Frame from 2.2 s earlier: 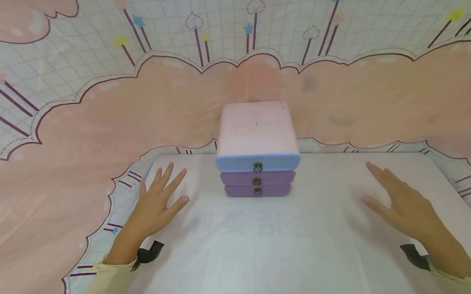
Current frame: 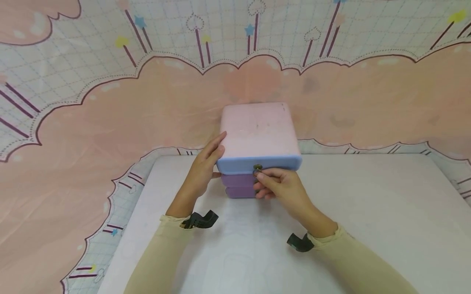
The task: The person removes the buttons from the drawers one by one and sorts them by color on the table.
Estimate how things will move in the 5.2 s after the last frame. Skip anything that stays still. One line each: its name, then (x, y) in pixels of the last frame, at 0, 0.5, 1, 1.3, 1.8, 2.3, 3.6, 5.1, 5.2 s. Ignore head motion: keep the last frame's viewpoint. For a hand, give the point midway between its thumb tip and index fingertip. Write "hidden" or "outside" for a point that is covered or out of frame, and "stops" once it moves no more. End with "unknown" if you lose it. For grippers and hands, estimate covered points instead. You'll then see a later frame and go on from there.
blue drawer: (259, 165) (259, 166) (259, 173) (260, 176) (259, 181) (260, 184) (261, 189) stops
right hand: (251, 177) (251, 181) (252, 190) (252, 195) (252, 203) (253, 209) (260, 220) (276, 182) (275, 183)

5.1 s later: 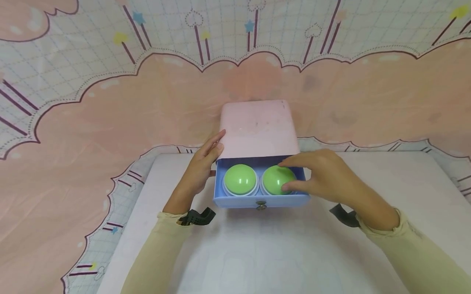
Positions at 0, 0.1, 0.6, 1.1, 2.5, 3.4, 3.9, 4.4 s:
green button with white base: (278, 180) (278, 180) (279, 181) (278, 179) (291, 172) (325, 161) (335, 159) (327, 166)
right hand: (276, 180) (275, 181) (274, 184) (272, 182) (283, 172) (320, 160) (331, 158) (323, 164)

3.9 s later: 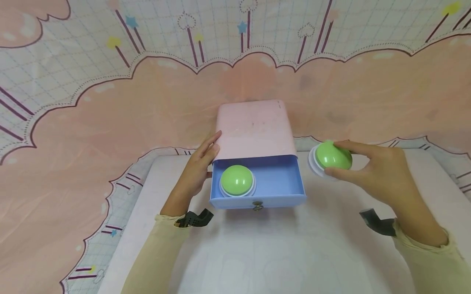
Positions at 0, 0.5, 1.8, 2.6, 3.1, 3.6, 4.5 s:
green button with white base: (330, 158) (323, 166) (311, 184) stops
right hand: (327, 158) (319, 164) (303, 182) (303, 185) (306, 180) (303, 174) (279, 164)

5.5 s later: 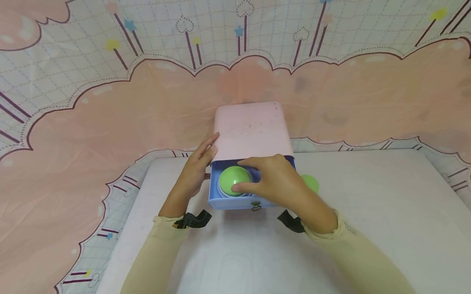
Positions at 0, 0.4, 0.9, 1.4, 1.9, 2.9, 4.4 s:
green button with white base: (235, 181) (234, 181) (234, 181) (236, 180) (247, 178) (277, 171) (333, 163)
right hand: (230, 177) (222, 178) (223, 182) (225, 180) (236, 176) (266, 168) (325, 159)

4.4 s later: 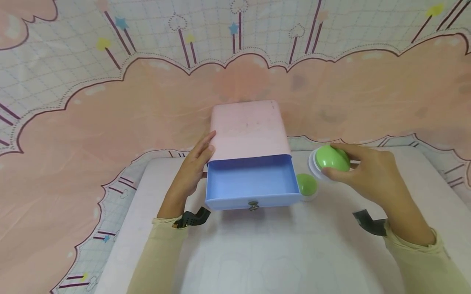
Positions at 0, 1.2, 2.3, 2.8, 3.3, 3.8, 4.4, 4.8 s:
green button with white base: (330, 163) (330, 182) (327, 185) (322, 185) stops
right hand: (322, 158) (327, 179) (325, 182) (324, 179) (310, 177) (297, 189) (291, 197) (289, 194)

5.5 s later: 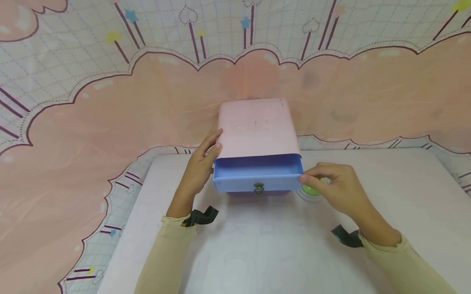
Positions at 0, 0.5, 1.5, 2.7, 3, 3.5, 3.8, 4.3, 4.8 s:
blue drawer: (258, 176) (258, 176) (258, 175) (259, 167) (258, 163) stops
right hand: (296, 180) (295, 180) (247, 200) (249, 182) (249, 177) (247, 175) (247, 175) (249, 179) (257, 185)

